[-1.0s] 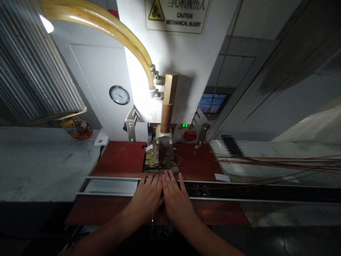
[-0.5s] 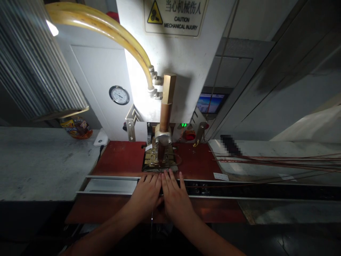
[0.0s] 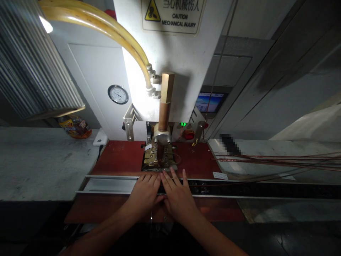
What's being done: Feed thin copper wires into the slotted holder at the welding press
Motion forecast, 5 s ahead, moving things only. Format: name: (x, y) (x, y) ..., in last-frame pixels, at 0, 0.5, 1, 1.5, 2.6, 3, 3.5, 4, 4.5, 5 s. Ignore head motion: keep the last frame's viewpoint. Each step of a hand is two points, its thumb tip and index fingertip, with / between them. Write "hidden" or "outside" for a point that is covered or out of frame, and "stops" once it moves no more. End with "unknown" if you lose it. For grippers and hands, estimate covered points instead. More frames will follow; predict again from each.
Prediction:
long aluminium channel with black slotted holder: (208, 188) (207, 188) (206, 188) (201, 188) (202, 188) (202, 188) (202, 189) (201, 188) (198, 189) (198, 188)
left hand: (164, 195)/(162, 178) (162, 194)/(158, 174) (159, 195)/(158, 174) (161, 196)/(158, 172) (164, 194)/(163, 175) (165, 197)/(163, 175) (160, 197)/(163, 175) (151, 196)/(156, 175) (152, 194)/(155, 174) (165, 197)/(163, 177)
right hand: (160, 195)/(159, 174) (165, 192)/(167, 172) (164, 196)/(165, 175) (161, 195)/(161, 175) (162, 194)/(162, 174) (162, 194)/(162, 174) (166, 194)/(165, 174) (166, 194)/(166, 175) (160, 196)/(160, 177) (162, 195)/(162, 175)

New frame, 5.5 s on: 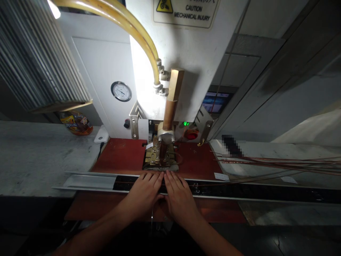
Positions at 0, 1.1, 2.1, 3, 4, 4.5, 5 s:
right hand: (163, 193)/(163, 174) (163, 193)/(162, 175) (170, 194)/(170, 177) (166, 193)/(165, 177) (166, 193)/(161, 177) stops

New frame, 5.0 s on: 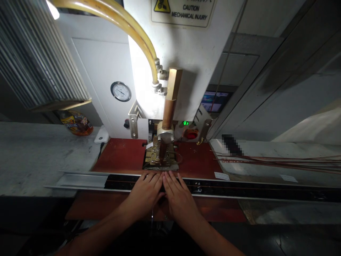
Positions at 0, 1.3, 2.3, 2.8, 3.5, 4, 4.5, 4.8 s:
left hand: (164, 192)/(166, 178) (157, 195)/(159, 174) (161, 193)/(162, 175) stops

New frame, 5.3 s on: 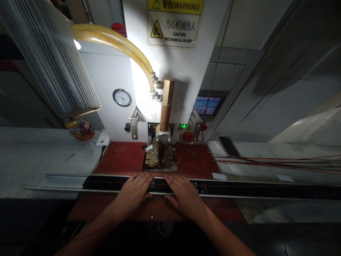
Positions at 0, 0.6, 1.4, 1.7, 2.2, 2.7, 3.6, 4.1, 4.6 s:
long aluminium channel with black slotted holder: (186, 187) (182, 186) (181, 187) (181, 186) (182, 186) (181, 187) (182, 187) (178, 188) (177, 187)
right hand: (166, 195)/(164, 178) (161, 194)/(157, 179) stops

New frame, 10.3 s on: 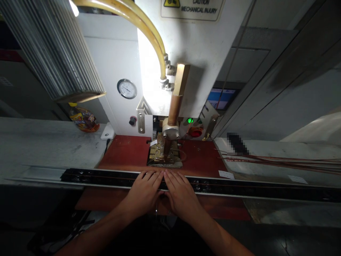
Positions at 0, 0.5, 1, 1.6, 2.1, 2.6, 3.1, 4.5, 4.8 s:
left hand: (162, 190)/(166, 176) (162, 189)/(166, 176) (163, 189)/(165, 176) (163, 193)/(165, 176) (161, 192)/(164, 175) (153, 191)/(156, 176) (151, 189)/(154, 174) (162, 191)/(164, 175) (163, 191)/(165, 175)

